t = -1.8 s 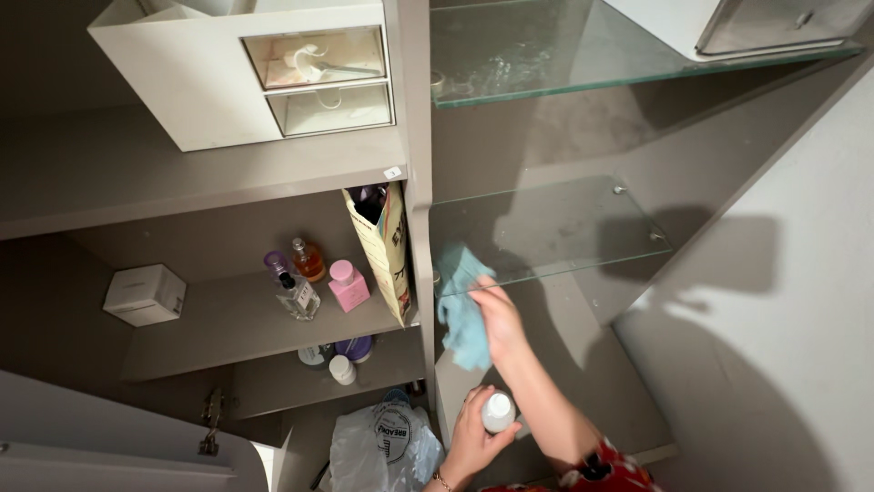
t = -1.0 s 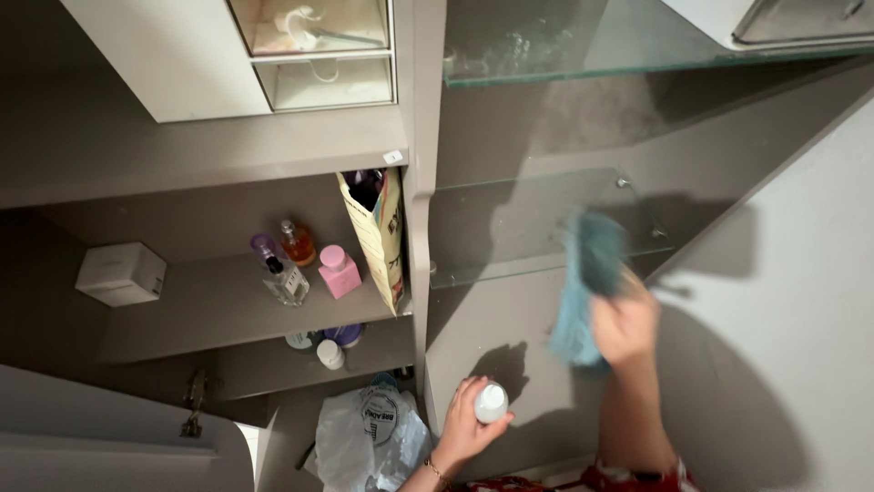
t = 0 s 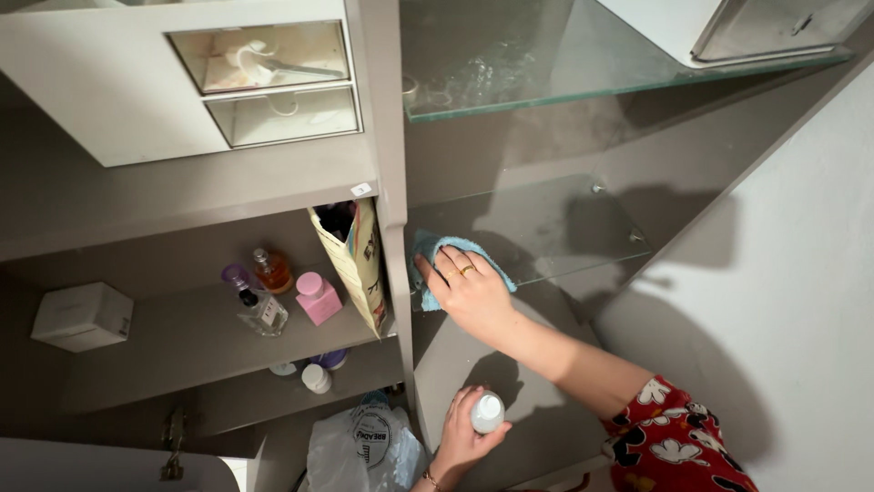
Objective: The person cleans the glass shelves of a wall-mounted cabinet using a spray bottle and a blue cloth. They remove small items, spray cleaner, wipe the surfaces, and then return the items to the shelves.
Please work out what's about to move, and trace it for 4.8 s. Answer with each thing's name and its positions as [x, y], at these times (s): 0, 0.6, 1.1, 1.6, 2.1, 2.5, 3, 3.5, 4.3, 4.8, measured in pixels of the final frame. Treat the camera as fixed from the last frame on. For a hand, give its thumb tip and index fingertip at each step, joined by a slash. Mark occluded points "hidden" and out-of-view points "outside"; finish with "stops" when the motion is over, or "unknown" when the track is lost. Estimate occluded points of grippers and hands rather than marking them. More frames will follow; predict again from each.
blue cloth: [453, 262] [554, 241] [548, 244] [513, 288] [603, 319] [625, 342] [552, 369] [599, 349] [543, 275] [436, 275]
left hand: [507, 425]/[480, 388] [506, 426]/[479, 387] [507, 425]/[480, 387] [505, 429]/[479, 388] [494, 396]/[487, 354] [532, 352]/[521, 334] [540, 331]/[551, 310] [527, 332]/[536, 321] [500, 318]/[495, 289] [449, 315]/[443, 288]
right hand: [441, 285]/[421, 257] [564, 253]/[546, 231] [555, 264]/[540, 237] [537, 275]/[519, 253] [656, 293]/[669, 272] [709, 329]/[700, 315] [587, 363]/[576, 334] [645, 337]/[643, 326] [538, 280]/[531, 252] [421, 263]/[423, 239]

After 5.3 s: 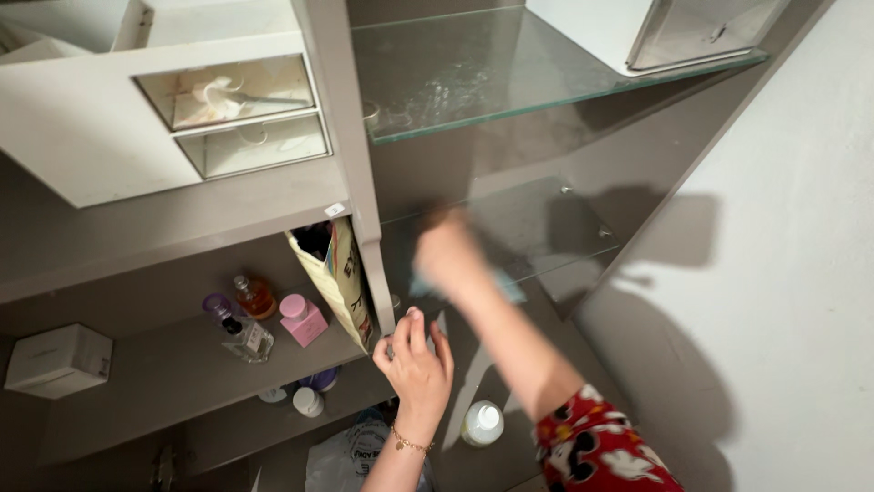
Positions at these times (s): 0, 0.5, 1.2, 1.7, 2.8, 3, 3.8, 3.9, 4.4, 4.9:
blue cloth: [457, 280] [544, 219] [526, 440] stops
spray bottle with white nozzle: [481, 424] [481, 424] [524, 370] [534, 331] [590, 292] [600, 305] [566, 351] [569, 351] [567, 351] [571, 345]
left hand: [432, 327]/[418, 314] [503, 429]/[468, 380] [541, 398]/[497, 338] [541, 390]/[497, 332] [527, 442]/[513, 398] [527, 442]/[513, 398] [528, 439]/[516, 402] [525, 438]/[517, 411] stops
right hand: [442, 261]/[447, 260] [553, 205]/[554, 194] [527, 360]/[535, 316] [529, 312]/[571, 243] [556, 268]/[563, 215] [566, 277]/[572, 232] [552, 326]/[560, 308] [556, 323]/[567, 305] [587, 307]/[573, 321] [603, 322]/[585, 323]

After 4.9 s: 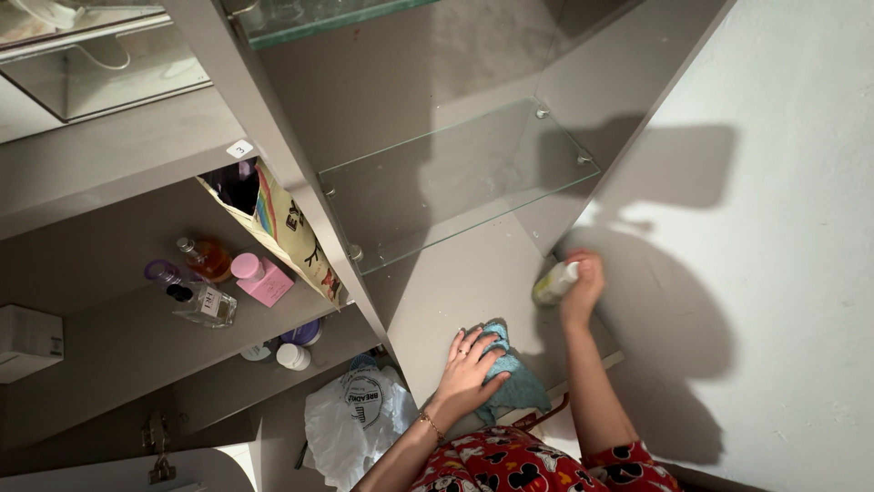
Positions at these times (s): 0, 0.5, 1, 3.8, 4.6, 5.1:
blue cloth: [512, 374] [512, 374] [512, 374] [490, 373] [485, 349] [481, 261]
spray bottle with white nozzle: [554, 283] [551, 289] [579, 294] hidden [546, 305] [548, 313]
left hand: [508, 375]/[502, 355] [505, 375]/[499, 354] [506, 380]/[501, 364] [484, 358]/[483, 349] [480, 339]/[473, 329] [467, 272]/[451, 237]
right hand: [588, 258]/[570, 260] [569, 249]/[554, 265] [567, 275]/[578, 282] unknown

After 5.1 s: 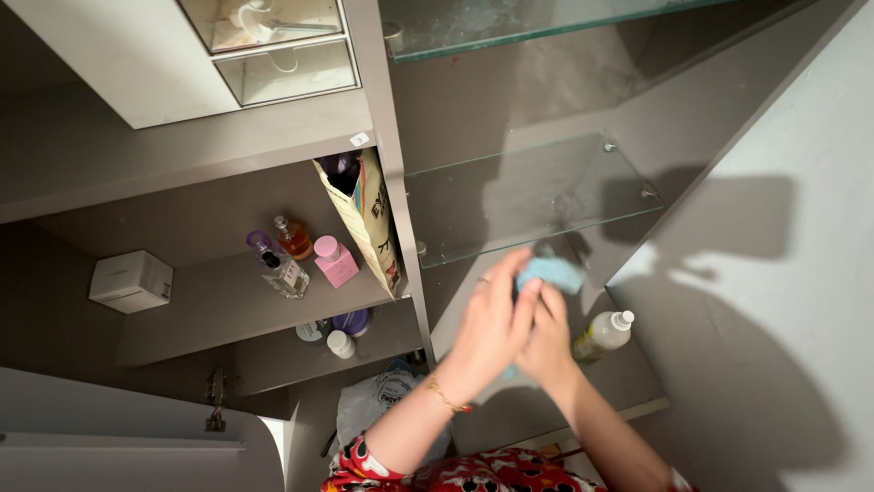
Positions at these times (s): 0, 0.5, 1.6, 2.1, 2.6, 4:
blue cloth: [545, 280] [482, 281] [449, 230] [560, 246] [491, 240] [456, 300]
left hand: [533, 287]/[522, 253] [464, 292]/[457, 267] [497, 317]/[479, 285] [481, 325]/[473, 301] [493, 334]/[489, 309] [477, 381]/[438, 353]
right hand: [500, 321]/[516, 289] [437, 239]/[430, 211] [454, 245]/[454, 228] [578, 213]/[582, 192] [436, 219]/[432, 206] [444, 286]/[459, 262]

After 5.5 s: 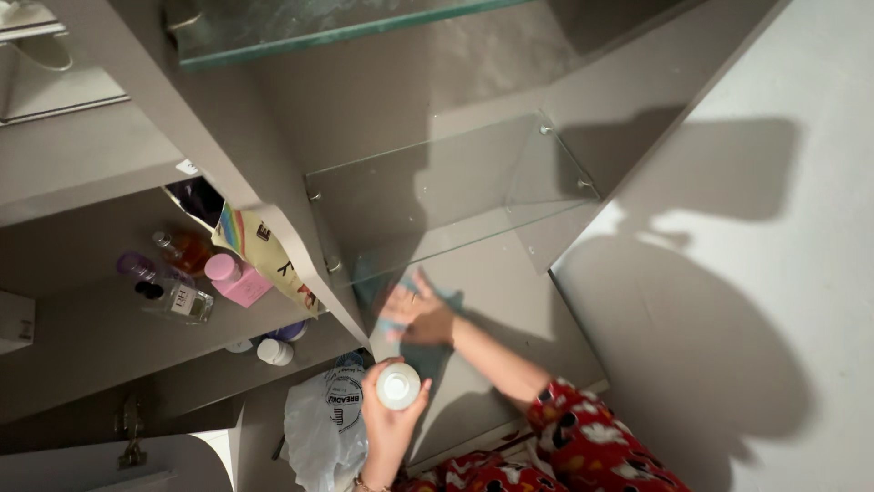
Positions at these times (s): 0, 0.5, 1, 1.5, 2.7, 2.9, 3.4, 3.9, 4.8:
blue cloth: [410, 317] [475, 237] [544, 328] [421, 356] [358, 276] [331, 223] [498, 197] [398, 266] [556, 181]
spray bottle with white nozzle: [397, 387] [435, 399] [432, 402] [398, 461] [412, 381] [412, 382] [412, 382] [415, 378] [423, 365]
left hand: [430, 386]/[390, 364] [461, 405]/[429, 375] [456, 410]/[426, 375] [428, 471]/[407, 421] [441, 379]/[405, 348] [441, 380]/[402, 351] [442, 383]/[404, 352] [443, 381]/[407, 348] [448, 371]/[411, 339]
right hand: [395, 335]/[386, 309] [485, 230]/[489, 212] [555, 331]/[559, 305] [434, 394]/[441, 370] [341, 297]/[326, 254] [338, 279]/[313, 256] [508, 214]/[490, 200] [386, 287]/[371, 211] [575, 215]/[565, 179]

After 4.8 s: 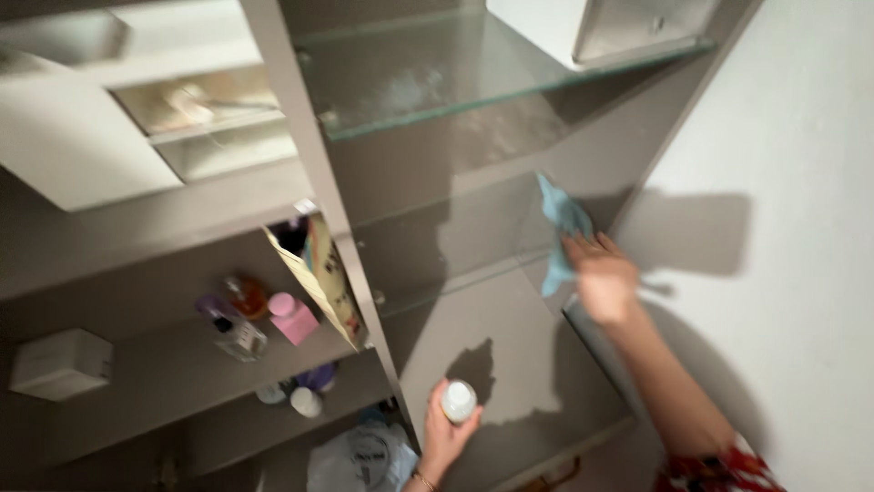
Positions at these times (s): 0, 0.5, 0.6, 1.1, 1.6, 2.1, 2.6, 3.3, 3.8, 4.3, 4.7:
blue cloth: [564, 232] [490, 198] [454, 224] [450, 308] [416, 143] [406, 185] [514, 142] [441, 125] [433, 150] [523, 137] [658, 147]
spray bottle with white nozzle: [457, 402] [461, 398] [463, 394] [464, 391] [471, 388] [471, 394] [464, 391] [448, 398] [448, 404] [439, 414] [439, 414]
left hand: [479, 412]/[443, 382] [483, 409]/[447, 379] [484, 406]/[449, 376] [488, 398]/[454, 366] [496, 392]/[462, 355] [493, 388]/[458, 356] [491, 385]/[454, 350] [490, 395]/[449, 351] [492, 408]/[454, 359] [467, 398]/[431, 352] [548, 113]/[513, 13]
right hand: [582, 258]/[571, 231] [458, 218]/[479, 197] [416, 246]/[427, 237] [467, 308]/[449, 291] [369, 61]/[382, 38] [346, 94]/[348, 84] [509, 114]/[508, 56] [411, 49]/[439, 52] [407, 82]/[387, 71] [603, 136]/[571, 119] [750, 34]/outside

